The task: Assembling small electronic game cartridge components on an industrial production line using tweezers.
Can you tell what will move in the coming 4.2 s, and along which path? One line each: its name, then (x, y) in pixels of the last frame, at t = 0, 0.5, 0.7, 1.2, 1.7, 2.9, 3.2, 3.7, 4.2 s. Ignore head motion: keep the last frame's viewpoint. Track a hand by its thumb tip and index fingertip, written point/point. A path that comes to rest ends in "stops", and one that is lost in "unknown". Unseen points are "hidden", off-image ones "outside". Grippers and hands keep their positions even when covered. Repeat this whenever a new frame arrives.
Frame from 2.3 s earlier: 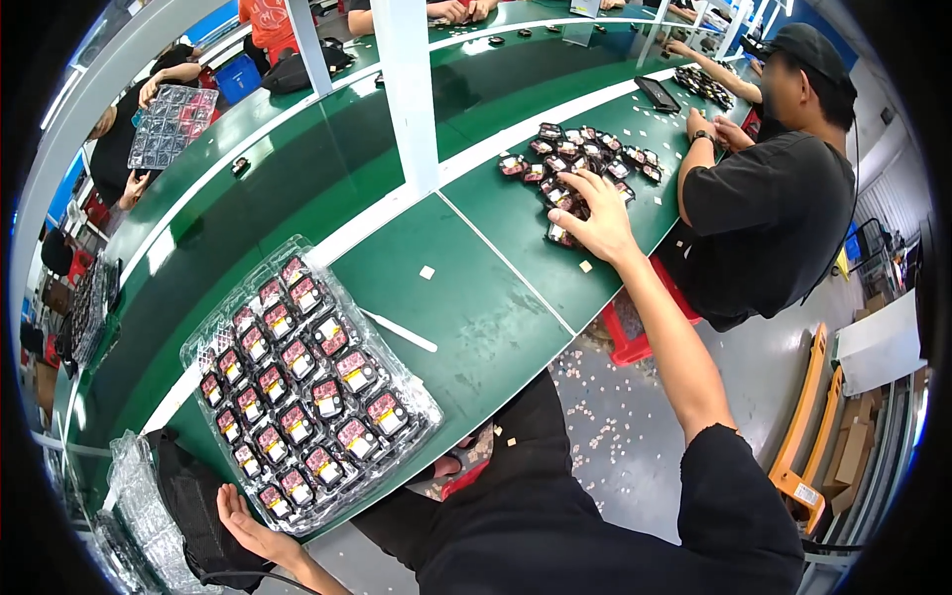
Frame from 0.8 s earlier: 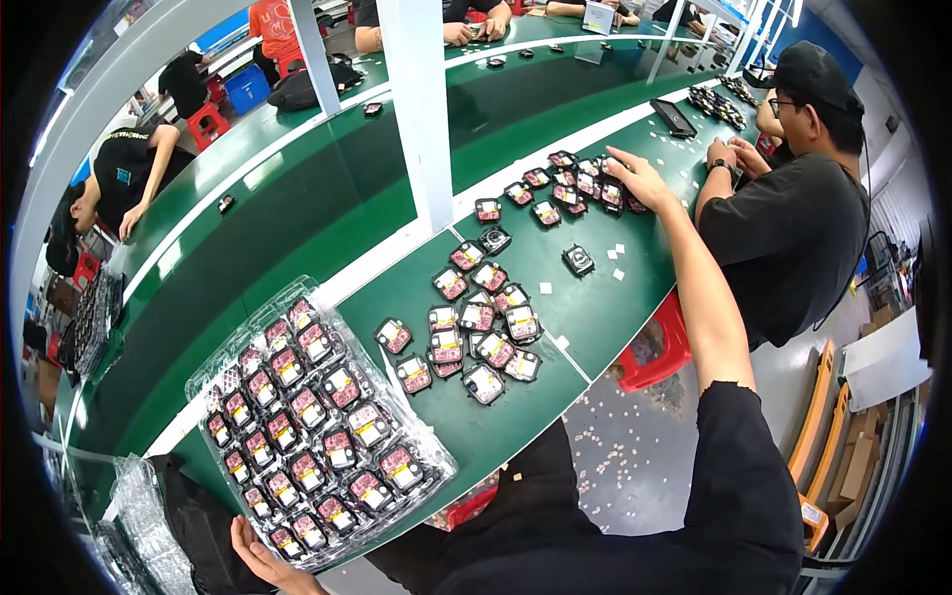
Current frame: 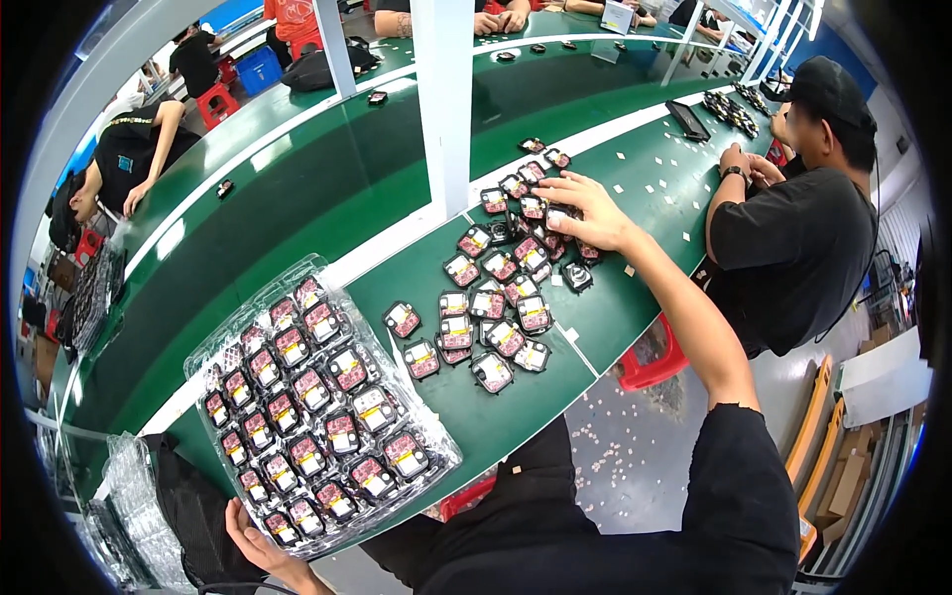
pile of small black cartridges: (524, 238) (510, 267) (511, 270) (503, 276) (507, 270) (519, 247) stops
left hand: (240, 528)/(231, 500) (245, 526)/(237, 501) (247, 527)/(236, 503) (249, 526)/(239, 501) (251, 527)/(240, 500) outside/(352, 553) (430, 584)/(359, 564) (424, 576)/(352, 557) (424, 573)/(357, 555)
right hand: (550, 224)/(538, 190) (529, 147)/(531, 130) (500, 176)/(500, 158) (493, 242)/(474, 209) (488, 283)/(489, 266) (402, 336)/(414, 318) (407, 326)/(411, 317) (396, 325)/(414, 304) (408, 339)/(421, 321)

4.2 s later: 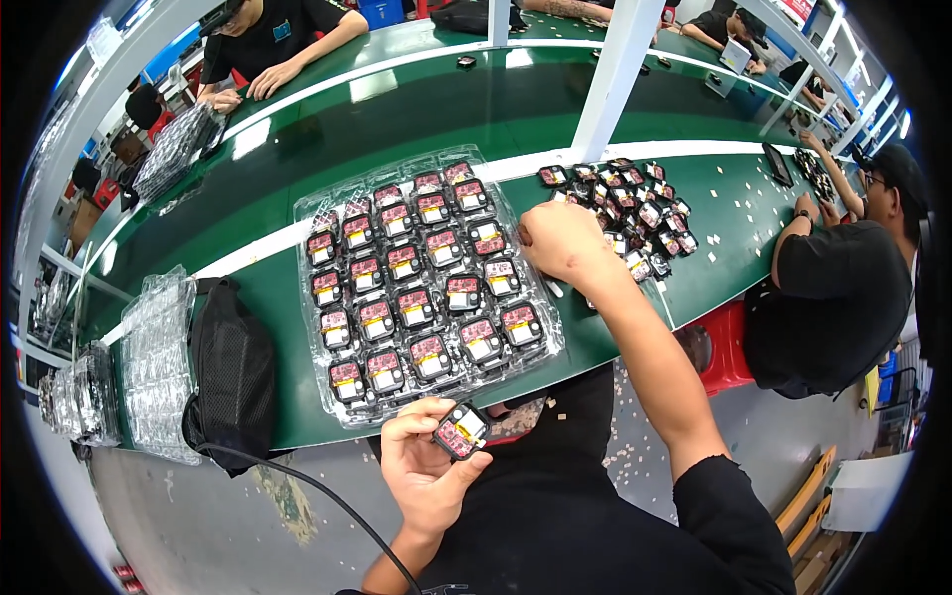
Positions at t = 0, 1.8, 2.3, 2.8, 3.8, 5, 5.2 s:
black cartridge with red circuit board: (461, 431) (456, 442) (459, 431) (493, 447) (442, 438) (458, 434) (458, 432)
left hand: (492, 460)/(429, 423) (403, 451)/(429, 432) (419, 447)/(424, 394) (443, 436)/(477, 389) (443, 470)/(411, 401) (471, 466)/(431, 408) (471, 461)/(431, 404)

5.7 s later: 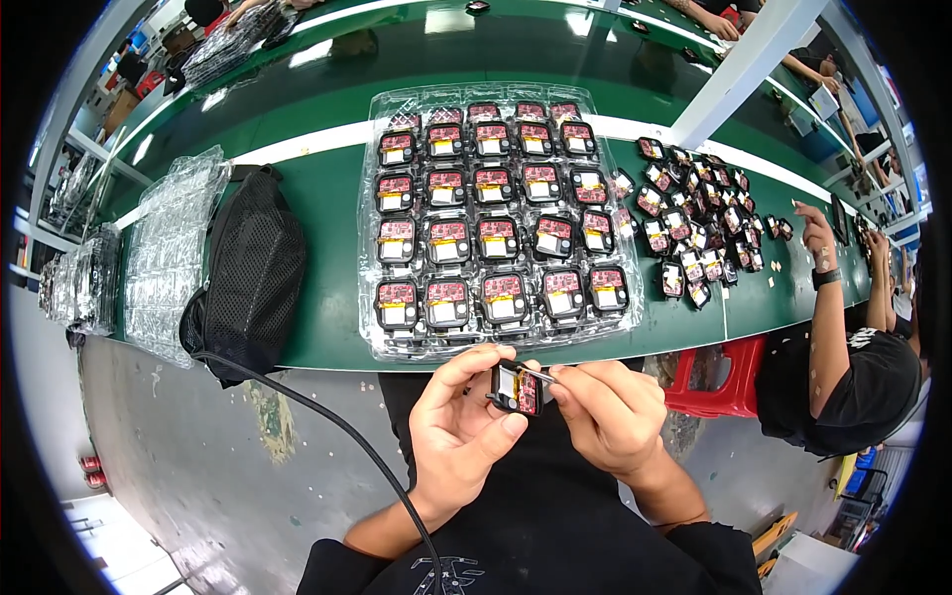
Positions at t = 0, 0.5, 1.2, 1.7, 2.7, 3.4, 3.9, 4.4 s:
metal tweezers: (538, 375) (538, 376) (538, 373) (535, 377) (536, 379) (666, 307) stops
black cartridge with red circuit board: (516, 388) (518, 389) (518, 385) (519, 387) (520, 388) (382, 147) (404, 124) (406, 118)
left hand: (523, 423)/(490, 347) (522, 424)/(493, 349) (523, 420)/(493, 344) (526, 420)/(494, 348) (522, 417)/(494, 349) (390, 168)/(376, 148) (412, 128)/(401, 112) (410, 138)/(396, 114)
right hand: (550, 386)/(562, 371) (551, 384)/(557, 373) (550, 381)/(555, 371) (550, 388)/(555, 374) (553, 390)/(556, 374) (657, 301)/(670, 289) (652, 306)/(669, 297) (655, 307)/(672, 300)

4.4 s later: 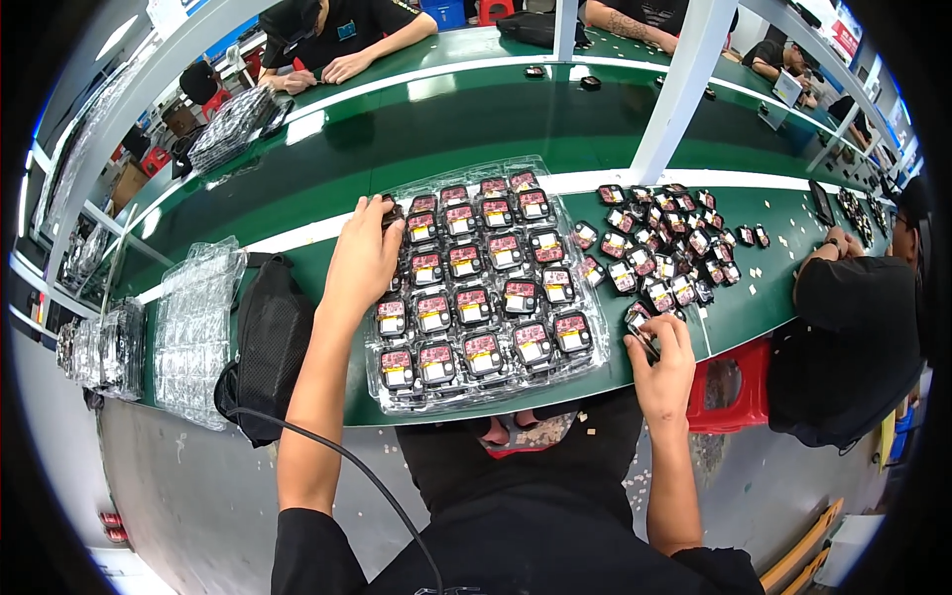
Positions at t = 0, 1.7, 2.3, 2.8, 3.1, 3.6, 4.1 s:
metal tweezers: (646, 342) (639, 421) (577, 457) (584, 443) (563, 410) (539, 409) (533, 403)
black cartridge with red circuit board: (638, 318) (615, 378) (554, 403) (541, 411) (522, 407) (513, 404) (518, 411)
left hand: (396, 224)/(383, 203) (537, 399)/(531, 324) (533, 416)/(538, 383) (531, 440)/(527, 378) (522, 445)/(510, 374) (523, 438)/(506, 377) (528, 442)/(513, 383)
right hand: (634, 339)/(648, 330) (582, 408)/(634, 365) (540, 426)/(571, 398) (530, 461)/(571, 404) (555, 416)/(559, 395) (551, 414)/(553, 402) (548, 413)/(551, 398)

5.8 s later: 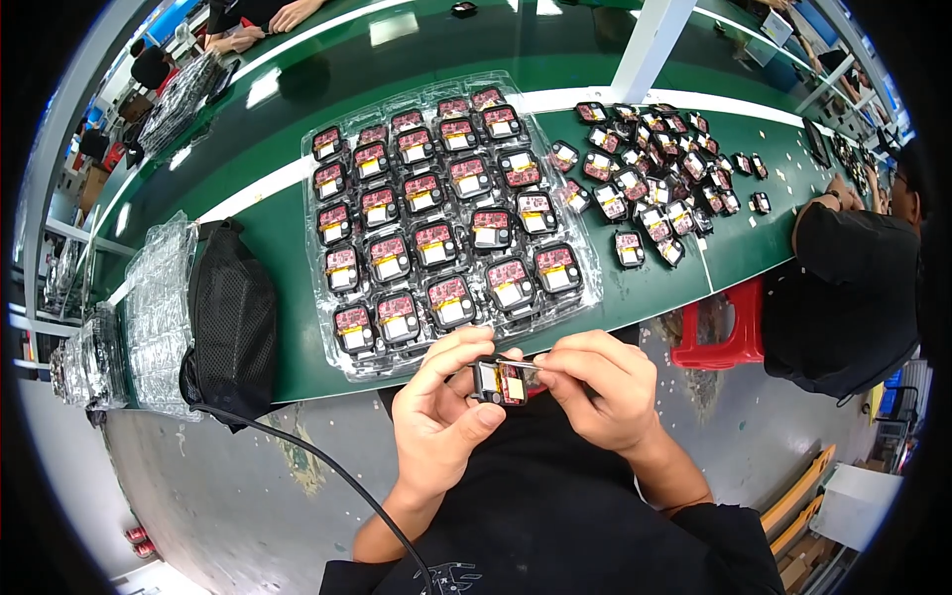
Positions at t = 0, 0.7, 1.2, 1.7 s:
metal tweezers: (521, 364) (515, 361) (627, 279) (623, 296)
black cartridge with red circuit board: (500, 382) (496, 376) (398, 292) (362, 134)
black cartridge with red circuit board: (629, 248) (629, 248) (625, 246) (617, 265)
left hand: (501, 412)/(485, 343) (501, 407)/(482, 339) (420, 323)/(379, 273) (377, 129)/(364, 118)
right hand: (541, 375)/(544, 359) (532, 370)/(540, 360) (614, 279)/(628, 260) (615, 288)/(627, 276)

